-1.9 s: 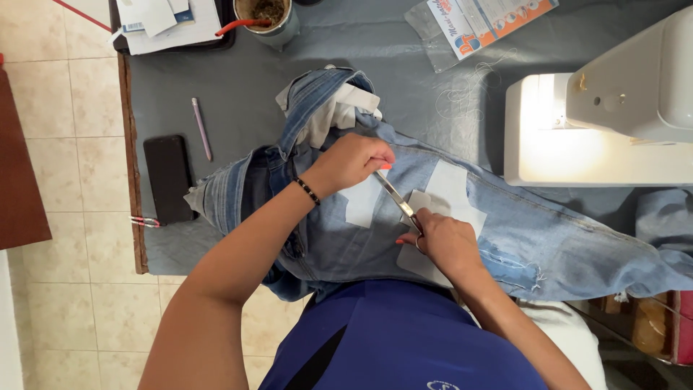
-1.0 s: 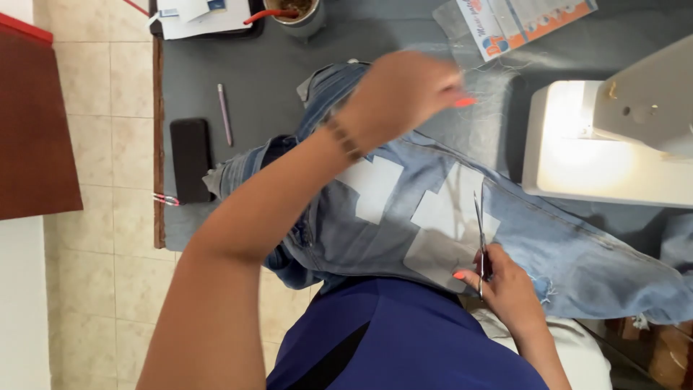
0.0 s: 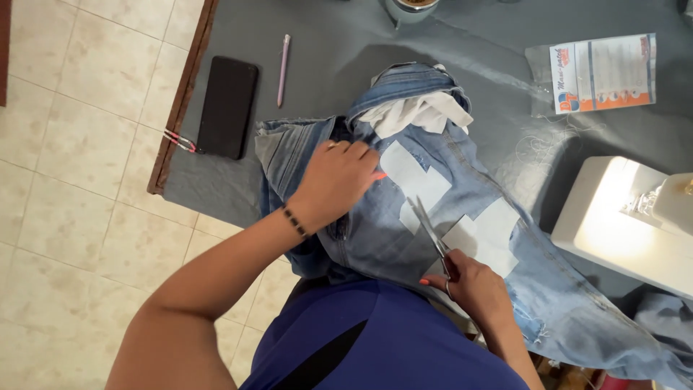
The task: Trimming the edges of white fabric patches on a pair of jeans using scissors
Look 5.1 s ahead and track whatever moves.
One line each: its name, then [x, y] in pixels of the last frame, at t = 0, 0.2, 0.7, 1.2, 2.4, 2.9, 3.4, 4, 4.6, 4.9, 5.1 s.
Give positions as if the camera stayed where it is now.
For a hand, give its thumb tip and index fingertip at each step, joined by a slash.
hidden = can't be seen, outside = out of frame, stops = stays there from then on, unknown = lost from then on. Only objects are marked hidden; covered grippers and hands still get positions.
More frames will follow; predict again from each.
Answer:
metal scissors: [436, 241] [445, 238] [434, 217] [433, 202] [411, 221] [409, 208] [416, 210] [410, 204] [409, 207] [448, 231] [493, 260]
left hand: [380, 177]/[370, 160] [394, 162]/[376, 153] [392, 148]/[390, 146] [400, 143]/[400, 144] [373, 161]/[375, 150] [385, 158]/[374, 155] [385, 155]/[379, 158] [392, 157]/[388, 152] [395, 158]/[392, 155] [426, 151]/[424, 155] [492, 157]/[481, 159]
right hand: [421, 282]/[454, 279] [424, 278]/[454, 274] [419, 256]/[451, 250] [421, 234]/[453, 231] [397, 258]/[427, 257] [395, 248]/[432, 244] [405, 248]/[438, 246] [399, 240]/[429, 240] [400, 240]/[429, 238] [424, 270]/[454, 261] [466, 284]/[487, 294]

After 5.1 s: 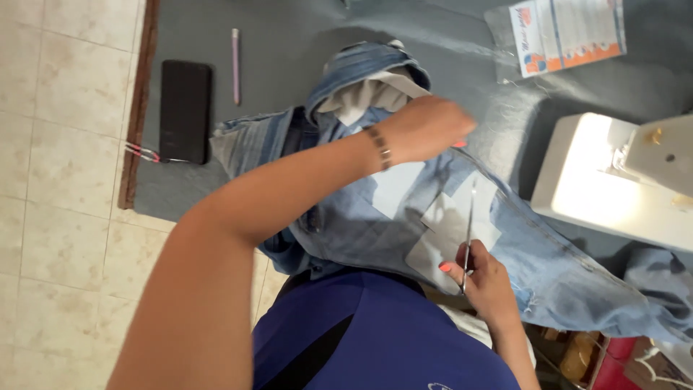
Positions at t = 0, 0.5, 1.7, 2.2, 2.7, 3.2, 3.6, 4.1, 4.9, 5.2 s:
metal scissors: [469, 236] [488, 257] [523, 343] [532, 343] [507, 336] [503, 324] [504, 326] [505, 325] [499, 315] [521, 341]
left hand: [455, 131]/[442, 135] [444, 157]/[455, 155] [456, 265]/[451, 270] [522, 143]/[536, 140] [477, 294]/[482, 283] [491, 279]/[495, 281] [486, 280]/[495, 280] [492, 281]/[502, 280] [496, 279]/[508, 273] [522, 201]/[541, 196]
right hand: [443, 264]/[467, 270] [471, 290]/[502, 296] [494, 356]/[507, 366] [508, 362]/[524, 365] [505, 369]/[519, 368] [499, 356]/[517, 353] [499, 358]/[518, 356] [500, 356]/[518, 355] [494, 345]/[513, 346] [506, 369]/[531, 372]

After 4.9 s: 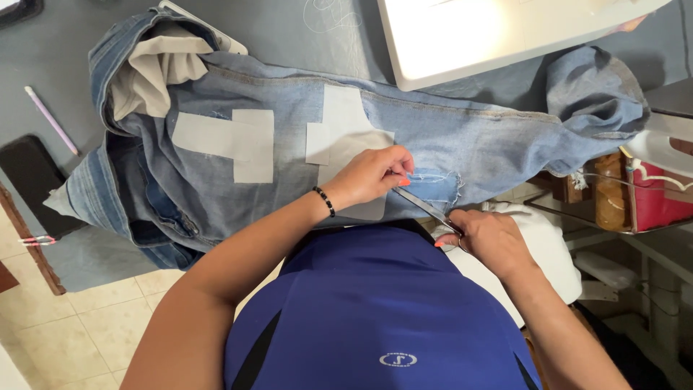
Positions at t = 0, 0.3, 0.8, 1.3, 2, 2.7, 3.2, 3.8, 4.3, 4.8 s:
metal scissors: [435, 213] [470, 227] [487, 228] [492, 230] [456, 231] [456, 222] [453, 222] [485, 238] [487, 238] [478, 247]
left hand: [402, 181]/[409, 169] [357, 92]/[368, 75] [438, 195]/[442, 172] [456, 192]/[461, 180] [433, 203]/[445, 192] [427, 202]/[452, 197] [425, 201]/[451, 197] [452, 198]/[458, 182] [400, 137]/[399, 133] [424, 207]/[427, 191]
right hand: [440, 246]/[462, 236] [463, 262]/[492, 252] [478, 267]/[504, 265] [487, 267]/[511, 261] [438, 259]/[462, 267] [430, 244]/[455, 257] [428, 245]/[449, 255] [448, 257]/[470, 251] [454, 264]/[470, 260] [461, 275]/[477, 273]

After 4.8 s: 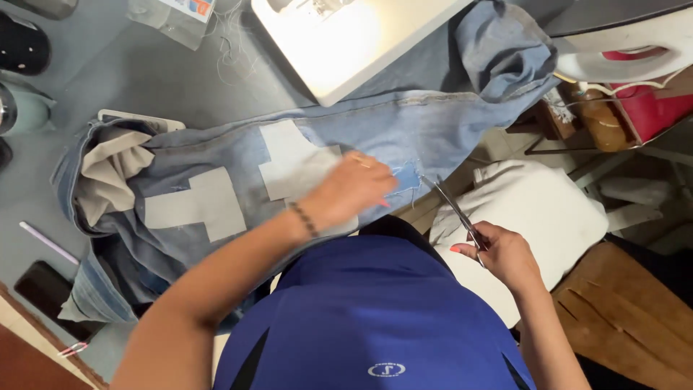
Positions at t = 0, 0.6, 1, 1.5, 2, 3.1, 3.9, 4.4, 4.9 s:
metal scissors: [463, 219] [454, 215] [465, 214] [466, 211] [469, 204] [463, 207] [456, 203] [455, 210] [456, 199]
left hand: [391, 201]/[387, 186] [408, 178]/[414, 179] [413, 208]/[410, 189] [401, 188]/[405, 188] [404, 184]/[399, 192] [415, 180]/[412, 183] [412, 173]/[412, 177] [194, 19]/[187, 1] [389, 199]/[383, 198]
right hand: [456, 252]/[472, 244] [463, 246]/[481, 233] [474, 238]/[500, 229] [478, 228]/[499, 221] [486, 218]/[506, 213] [474, 237]/[496, 220] [465, 236]/[485, 217] [463, 242]/[481, 218] [474, 220]/[488, 202]

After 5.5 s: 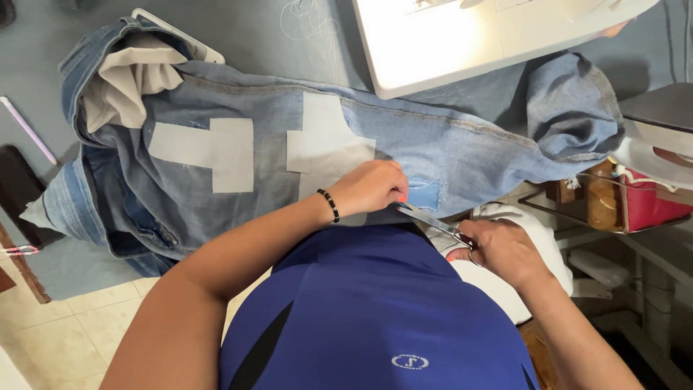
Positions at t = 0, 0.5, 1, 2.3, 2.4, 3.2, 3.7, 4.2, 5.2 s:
metal scissors: [442, 226] [439, 225] [465, 227] [470, 214] [464, 208] [401, 183] [386, 177] [381, 174] [381, 171]
small white rectangular fabric patch: [298, 152] [298, 152] [298, 152] [298, 152] [298, 152] [288, 136] [229, 146] [288, 153] [290, 161]
left hand: [400, 198]/[397, 197] [401, 198]/[397, 198] [344, 116]/[352, 123] [401, 214]/[422, 188] [388, 199]/[392, 161] [288, 174]/[290, 140] [240, 161]/[241, 148] [270, 170]/[276, 169] [279, 181]/[279, 180]
right hand: [449, 259]/[470, 244] [442, 253]/[462, 243] [457, 268]/[484, 253] [461, 240]/[495, 246] [456, 236]/[487, 241] [407, 214]/[423, 206] [386, 211]/[405, 208] [387, 209]/[402, 204] [387, 208]/[404, 198]

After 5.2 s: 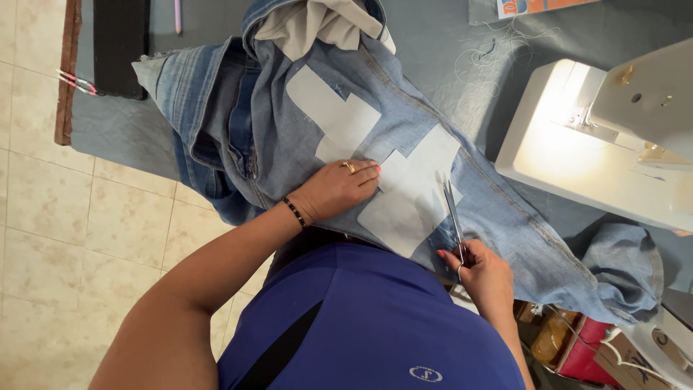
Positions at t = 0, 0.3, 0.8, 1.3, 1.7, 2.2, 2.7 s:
metal scissors: [455, 224] [455, 225] [455, 223] [457, 223] [460, 222] [473, 221] [344, 211]
left hand: [374, 181]/[374, 180] [375, 177]/[375, 174] [395, 229]/[403, 168] [400, 224]/[409, 167] [400, 224]/[408, 166] [396, 237]/[413, 182] [296, 200]/[282, 197]
right hand: [442, 257]/[460, 258] [443, 257]/[460, 257] [442, 254]/[459, 256] [443, 253]/[467, 265] [446, 253]/[466, 261] [449, 249]/[465, 251] [335, 237]/[348, 210]

